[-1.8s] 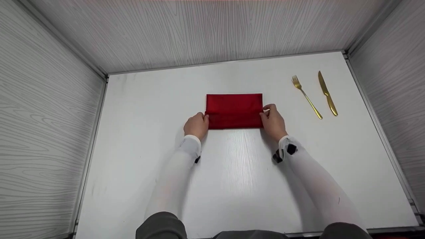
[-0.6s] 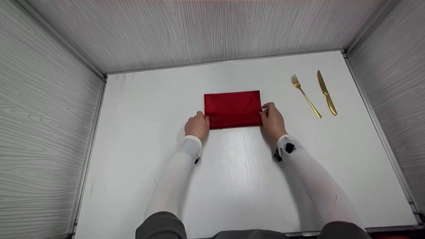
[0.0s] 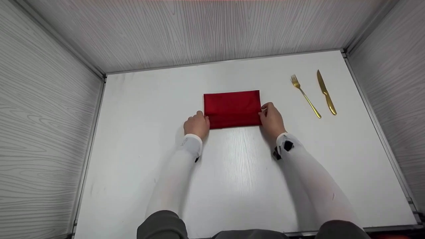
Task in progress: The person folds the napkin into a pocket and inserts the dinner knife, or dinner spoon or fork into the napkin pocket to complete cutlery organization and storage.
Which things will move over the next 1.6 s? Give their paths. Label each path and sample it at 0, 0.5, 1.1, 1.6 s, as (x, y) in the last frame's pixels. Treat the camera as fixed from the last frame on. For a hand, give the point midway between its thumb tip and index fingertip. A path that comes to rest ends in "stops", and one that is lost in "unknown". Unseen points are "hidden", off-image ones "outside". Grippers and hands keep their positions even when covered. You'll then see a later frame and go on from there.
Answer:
left hand: (202, 116) (216, 121) stops
right hand: (258, 107) (258, 107) (258, 107) (233, 120)

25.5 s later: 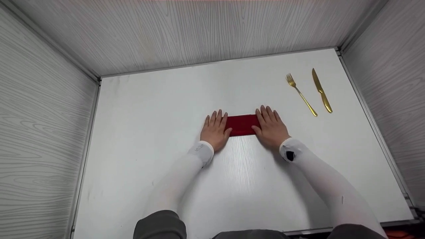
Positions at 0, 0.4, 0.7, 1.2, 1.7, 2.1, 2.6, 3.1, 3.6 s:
red cloth napkin: (242, 125) (242, 125) (242, 125) (242, 125) (241, 130) (239, 130) (233, 116) (232, 126) hidden

